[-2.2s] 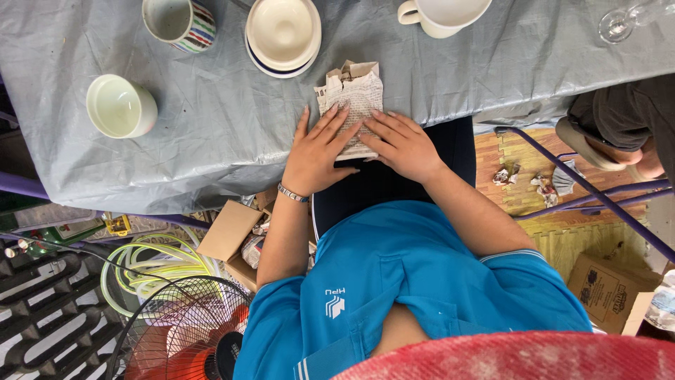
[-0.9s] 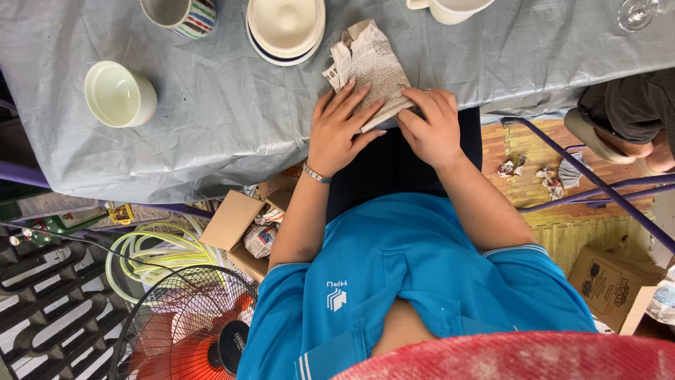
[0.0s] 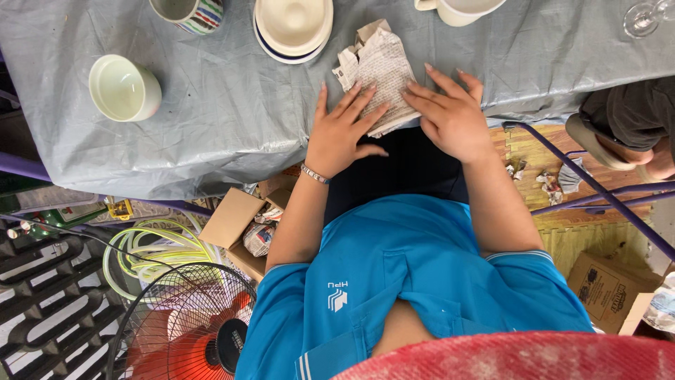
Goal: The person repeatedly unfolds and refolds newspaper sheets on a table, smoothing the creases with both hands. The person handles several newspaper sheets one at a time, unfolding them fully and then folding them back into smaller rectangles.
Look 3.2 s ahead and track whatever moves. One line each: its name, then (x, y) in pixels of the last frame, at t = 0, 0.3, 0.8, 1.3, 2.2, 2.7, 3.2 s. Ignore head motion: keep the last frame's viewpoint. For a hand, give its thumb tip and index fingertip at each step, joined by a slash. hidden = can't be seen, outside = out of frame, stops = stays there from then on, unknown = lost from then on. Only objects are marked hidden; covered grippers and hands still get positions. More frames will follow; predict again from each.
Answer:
small folded newspaper sheet: (378, 78) (385, 90) (375, 77) (379, 98) hidden hidden hidden
left hand: (381, 148)/(387, 106) (374, 123)/(375, 111) (378, 89)/(367, 65) (363, 103)/(369, 72) (388, 111)/(376, 68) (388, 105)/(377, 61) (382, 108)/(372, 66)
right hand: (421, 115)/(405, 95) (419, 123)/(418, 112) (392, 57)/(391, 39) (395, 124)/(384, 92) outside unknown

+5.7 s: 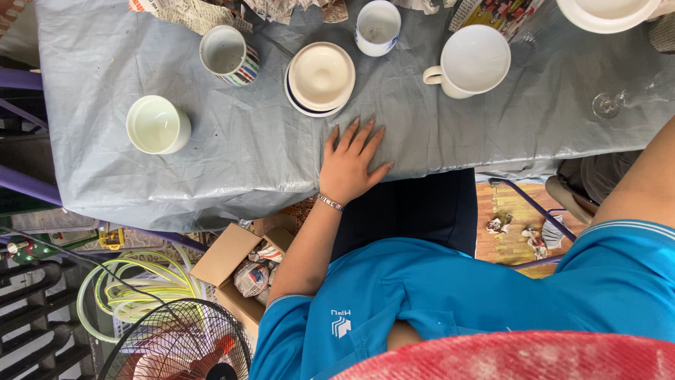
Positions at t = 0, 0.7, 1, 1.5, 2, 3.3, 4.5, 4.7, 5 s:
newspaper sheet with orange headline: (663, 34) (639, 134) (395, 148) (393, 129) (393, 131) (392, 136) (413, 162) (423, 151) (423, 157)
left hand: (389, 165)/(382, 130) (389, 167)/(381, 129) (380, 179)/(363, 133) (365, 177)/(370, 152) (368, 160)/(366, 153) (343, 160)/(333, 148) (370, 198)/(369, 177) (360, 138)/(350, 138) (384, 143)/(371, 138)

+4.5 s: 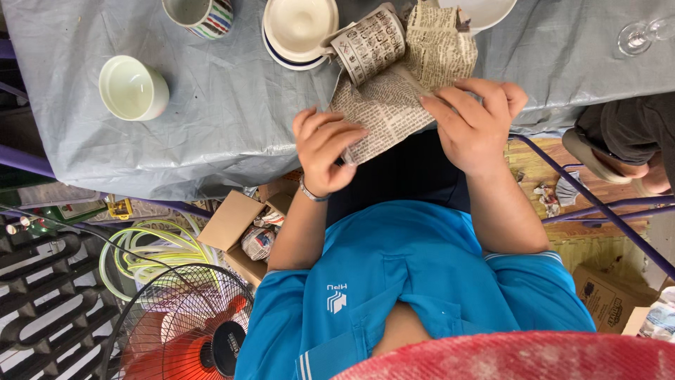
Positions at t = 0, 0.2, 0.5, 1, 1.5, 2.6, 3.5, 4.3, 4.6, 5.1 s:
newspaper sheet with orange headline: (399, 93) (415, 82) (417, 91) (411, 119) (410, 114) (414, 101) (386, 98) (385, 92) stops
white cup with black lettering pattern: (369, 45) (372, 48) (378, 54) (373, 82) (430, 88) outside hidden hidden hidden hidden
left hand: (361, 145)/(360, 122) (350, 78)/(340, 80) (380, 86)/(365, 81) (376, 116)/(370, 97) (367, 113)/(374, 98) (362, 107)/(358, 100) (358, 123)/(369, 110) (364, 142)/(374, 128) (352, 144)/(360, 133) (332, 158)/(339, 155)
right hand: (438, 109)/(426, 97) (437, 131)/(431, 119) (419, 155)/(423, 125) (389, 99)/(372, 62) (438, 113)/(439, 55) outside (433, 135)/(440, 122) (408, 125)/(428, 100) (433, 120)/(448, 105) (458, 88)/(488, 65)

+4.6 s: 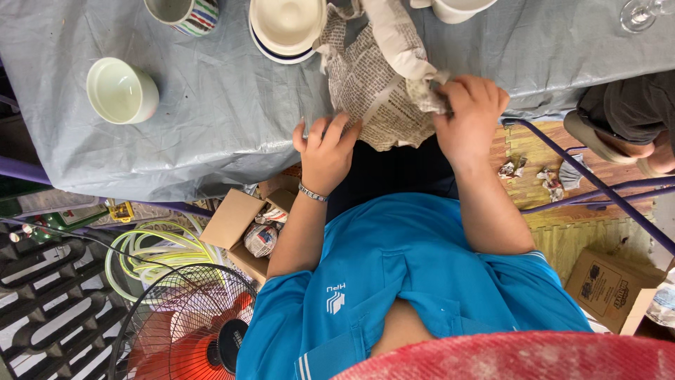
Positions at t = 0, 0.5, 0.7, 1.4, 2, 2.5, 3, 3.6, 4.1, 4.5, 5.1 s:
newspaper sheet with orange headline: (382, 79) (382, 77) (381, 75) (395, 87) (426, 106) (425, 91) (439, 96) (447, 84) (444, 95) (452, 89) (446, 79)
left hand: (350, 134)/(358, 122) (330, 150)/(337, 146) (325, 153)/(329, 151) (361, 170)/(347, 129) (364, 203)/(361, 174) (358, 185)/(342, 91) (371, 144)/(364, 123) (363, 122)/(357, 123) (382, 159)/(395, 88) (387, 143)/(381, 76) (414, 140)/(387, 64)
right hand: (433, 105)/(449, 88) (459, 70)/(490, 43) (469, 65)/(503, 28) (436, 134)/(432, 128) (461, 132)/(462, 128) (472, 114)/(473, 112) (473, 135)/(460, 123) (496, 89)/(493, 82) (473, 123)/(468, 116) (496, 82)/(496, 77) (482, 78)/(491, 74)

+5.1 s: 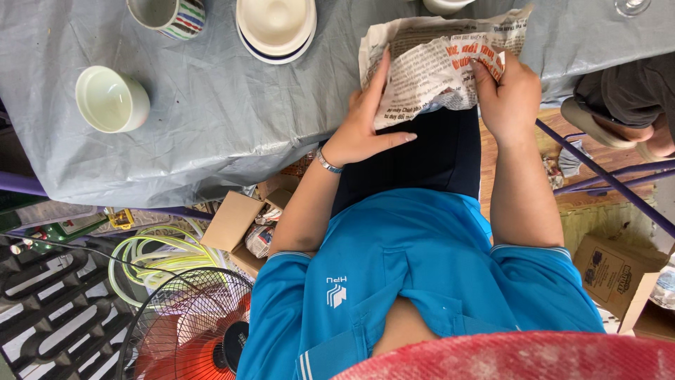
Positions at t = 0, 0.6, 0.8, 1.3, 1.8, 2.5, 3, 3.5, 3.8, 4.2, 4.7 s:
newspaper sheet with orange headline: (441, 69) (440, 69) (435, 75) (434, 67) (422, 76) (417, 79) (422, 79) (370, 81) (375, 80) (376, 83) (379, 88)
left hand: (411, 132)/(381, 56) (387, 112)/(367, 50) (387, 123)/(373, 60) (362, 85)/(362, 51) (347, 82)/(337, 47) (408, 114)/(395, 79) (398, 109)/(383, 68) (401, 102)/(392, 64) (403, 112)/(397, 76) (375, 144)/(339, 79) (349, 122)/(366, 100)
right hand: (478, 65)/(487, 61) (496, 56)/(497, 58) (493, 52)/(495, 50) (483, 108)/(504, 41) (479, 86)/(516, 41) (479, 93)/(524, 60) (497, 101)/(481, 95) (375, 154)/(386, 122) (376, 147)/(366, 112) (382, 147)/(365, 118) (423, 152)/(407, 103)

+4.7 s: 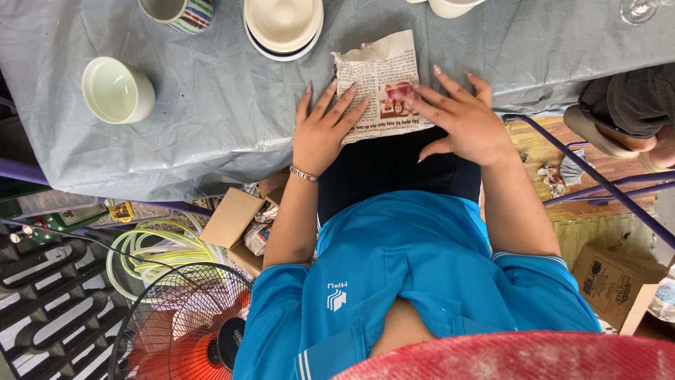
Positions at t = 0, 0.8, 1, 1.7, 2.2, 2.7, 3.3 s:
newspaper sheet with orange headline: (380, 89) (390, 90) (389, 85) (391, 79) (390, 107) (414, 124) (387, 103)
left hand: (349, 122)/(366, 100) (355, 82)/(343, 100) (351, 77)/(341, 91) (382, 95)/(384, 64) (394, 127)/(381, 98) (391, 115)/(399, 103) (382, 137)/(389, 111)
right hand: (421, 154)/(407, 105) (419, 81)/(425, 85) (435, 76)/(447, 57) (385, 121)/(388, 87) (411, 132)/(402, 117) (428, 132)/(435, 110) (409, 137)/(404, 130)

